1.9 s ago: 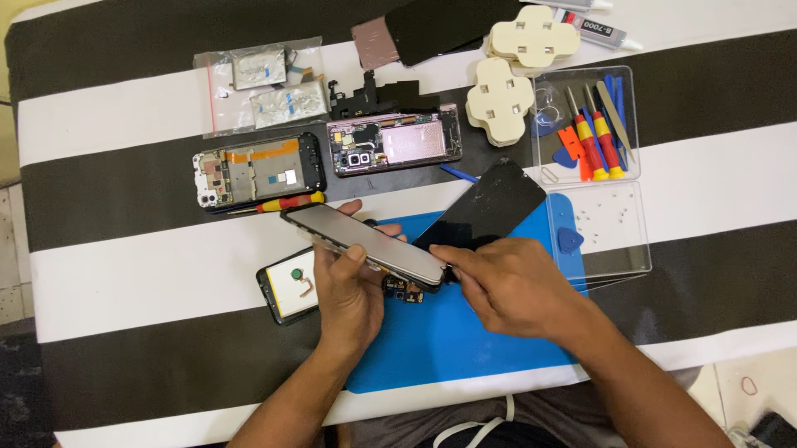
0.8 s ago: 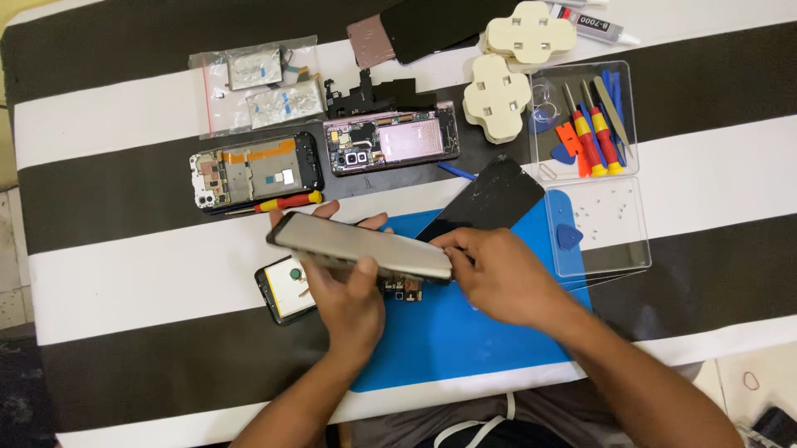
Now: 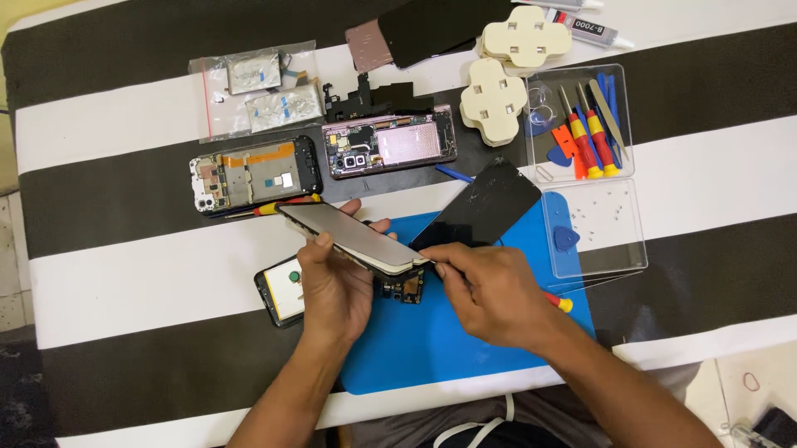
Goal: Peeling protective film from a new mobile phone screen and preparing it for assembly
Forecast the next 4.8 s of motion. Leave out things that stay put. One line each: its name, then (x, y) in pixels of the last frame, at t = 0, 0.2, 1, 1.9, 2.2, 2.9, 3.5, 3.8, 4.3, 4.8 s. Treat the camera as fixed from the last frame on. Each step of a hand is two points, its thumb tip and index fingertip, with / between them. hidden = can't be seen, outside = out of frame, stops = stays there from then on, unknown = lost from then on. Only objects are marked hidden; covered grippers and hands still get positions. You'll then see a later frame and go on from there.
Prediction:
black and grey phone mid-frame: (349, 250) (351, 254) (373, 261) (378, 269) (359, 268) (349, 256) (346, 250) (347, 241) (349, 240) (345, 235)
silver display panel with orange flex cable: (352, 236) (358, 237) (380, 248) (384, 236) (368, 241) (359, 234) (347, 226) (348, 219) stops
left hand: (326, 234)/(348, 202) (322, 231)/(357, 199) (340, 235)/(389, 204) (455, 322)/(316, 235) (406, 274)/(343, 235) (375, 256)/(306, 216) (352, 246)/(256, 202) (354, 235)/(257, 197) (364, 229)/(267, 188) (358, 228)/(263, 189)
right hand: (441, 264)/(419, 253) (442, 265)/(414, 254) (435, 264)/(421, 268) (431, 265)/(421, 261) (415, 268)/(411, 268) (430, 249)/(428, 256) (433, 240)/(420, 233) (429, 238)/(422, 225) (435, 234)/(415, 219) (433, 236)/(413, 217)

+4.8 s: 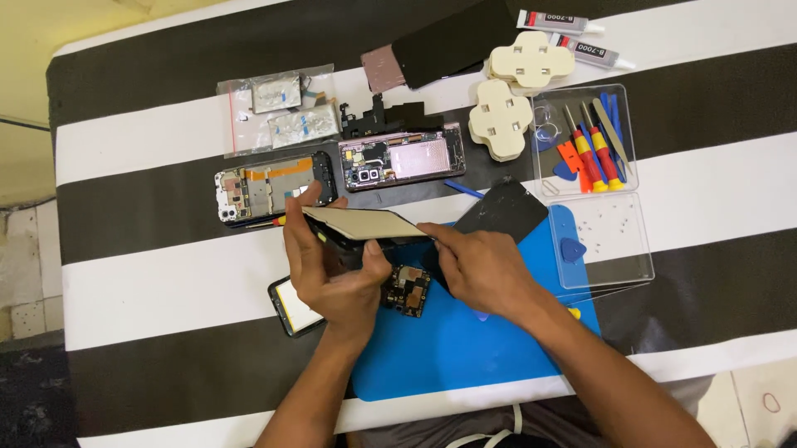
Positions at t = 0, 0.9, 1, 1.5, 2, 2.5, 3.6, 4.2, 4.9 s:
black and grey phone mid-frame: (361, 243) (352, 229) (353, 229) (361, 229) (358, 237) (361, 233) (361, 235) (356, 246) (367, 262)
silver display panel with orange flex cable: (365, 223) (353, 214) (357, 212) (367, 210) (362, 221) (368, 211) (371, 213) (369, 215) (370, 247)
thin black screwdriver: hidden hidden hidden hidden hidden (444, 251) (452, 256) (440, 249) (470, 252)
left hand: (373, 236)/(287, 199) (320, 221)/(262, 185) (315, 218)/(266, 180) (310, 219)/(276, 178) (302, 218)/(284, 182) (292, 216)/(294, 189) (298, 221)/(293, 191) (292, 239)/(280, 188) (342, 249)/(301, 196)
right hand: (443, 245)/(424, 228) (439, 240)/(422, 229) (441, 243)/(424, 231) (449, 242)/(429, 226) (447, 252)/(423, 232) (457, 250)/(432, 237) (458, 254)/(431, 229) (449, 253)/(424, 244) (467, 270)/(457, 219)

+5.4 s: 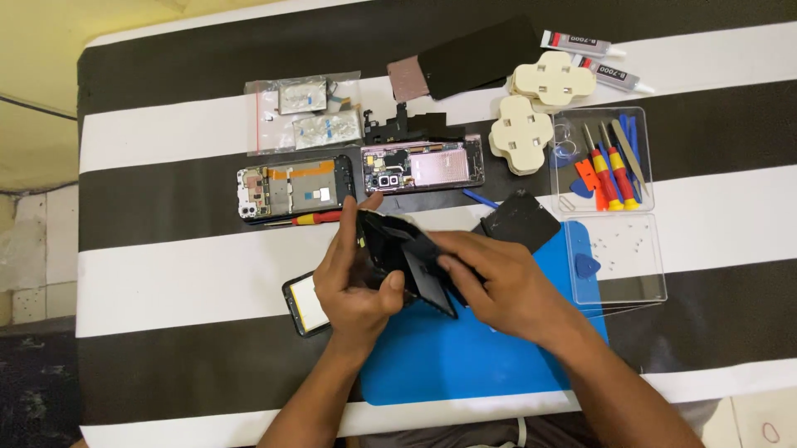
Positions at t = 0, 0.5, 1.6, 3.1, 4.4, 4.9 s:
silver display panel with orange flex cable: (405, 236) (399, 226) (417, 226) (419, 235) (451, 220) (447, 222)
left hand: (403, 272)/(345, 202) (376, 268)/(362, 207) (383, 276)/(375, 213) (382, 262)/(365, 204) (460, 287)/(379, 228) (460, 288)/(375, 229)
right hand: (440, 259)/(417, 229) (425, 235)/(413, 226) (428, 221)/(410, 219) (414, 235)/(400, 213) (444, 227)/(452, 243) (445, 233)/(442, 229)

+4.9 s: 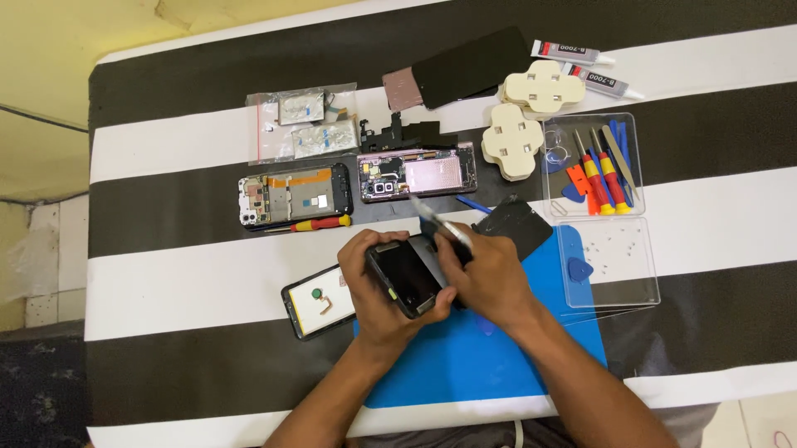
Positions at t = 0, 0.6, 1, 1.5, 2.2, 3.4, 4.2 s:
black and grey phone mid-frame: (410, 273) (401, 270) (391, 270) (381, 246) stops
silver display panel with orange flex cable: (442, 228) (490, 207) (507, 194) (600, 211) (524, 288) (542, 340) (594, 310)
thin black screwdriver: hidden hidden hidden (495, 260) (495, 260) (495, 260) (438, 209)
left hand: (452, 291)/(369, 235) (445, 289)/(350, 235) (432, 290)/(332, 235) (365, 240)/(280, 199) (494, 317)/(485, 300) (504, 367)/(509, 347) (497, 254)/(483, 220)
right hand: (440, 238)/(437, 234) (467, 200)/(468, 239) (494, 204)/(496, 217) (556, 223)/(553, 213) (530, 296)/(512, 295) (552, 361)/(551, 360) (607, 327)/(610, 308)

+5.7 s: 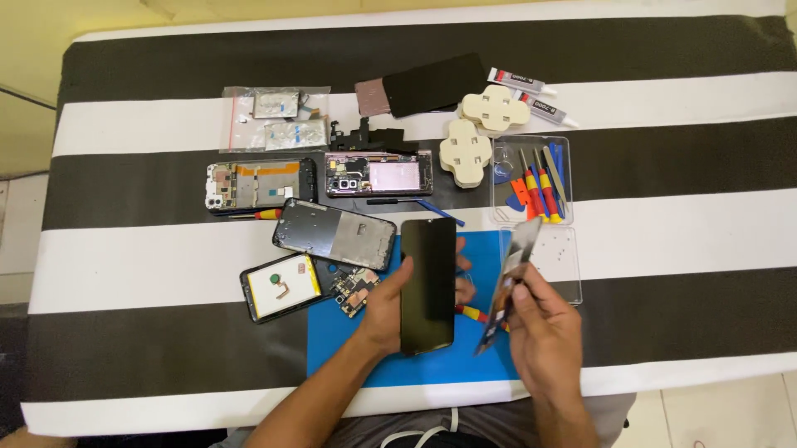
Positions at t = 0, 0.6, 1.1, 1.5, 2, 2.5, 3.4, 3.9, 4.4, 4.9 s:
silver display panel with orange flex cable: (509, 284) (456, 287) (437, 294) (433, 293) (423, 309) (425, 312) (409, 295) (406, 295) (401, 297) (404, 305)
black glass phone screen: (428, 285) (413, 294) (404, 317) hidden hidden hidden hidden hidden hidden hidden
left hand: (410, 256)/(460, 244) (424, 278)/(459, 271) (438, 288)/(473, 252) (429, 273)/(471, 252) (412, 266)/(439, 231) (421, 273)/(444, 250) (385, 257)/(373, 234) (392, 276)/(369, 244) (379, 257)/(346, 247) (392, 289)/(370, 265)
right hand: (516, 291)/(517, 258) (473, 296)/(492, 254) (461, 302)/(478, 262) (456, 300)/(469, 262) (443, 320)/(457, 284) (440, 327)/(459, 293) (438, 355)/(464, 309) (455, 342)/(454, 335) (456, 370)/(452, 325) (461, 354)/(462, 291)

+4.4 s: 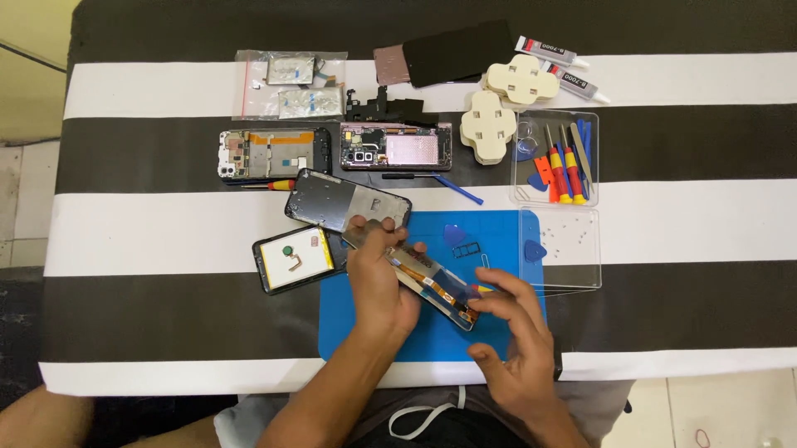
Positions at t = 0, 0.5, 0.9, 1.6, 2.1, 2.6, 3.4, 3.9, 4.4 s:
silver display panel with orange flex cable: (417, 274) (421, 281) (454, 276) (477, 273) (458, 306) (420, 279) (436, 294) (449, 309) (422, 291)
black glass phone screen: hidden hidden hidden (481, 264) (460, 297) (423, 273) (436, 292) (449, 305) (422, 286)
left hand: (395, 232)/(362, 221) (411, 264)/(388, 238) (407, 266)/(421, 221) (436, 299)/(449, 304) (425, 288)/(434, 306) (386, 254)/(405, 262) (426, 282)/(425, 294) (432, 307)/(426, 311) (439, 315)/(431, 276)
right hand: (475, 348)/(470, 303) (478, 332)/(480, 270) (487, 291)/(467, 287) (491, 289)/(475, 286) (485, 311)/(471, 290) (446, 333)/(460, 266) (439, 324)/(453, 268) (489, 325)/(468, 287) (439, 367)/(436, 316)

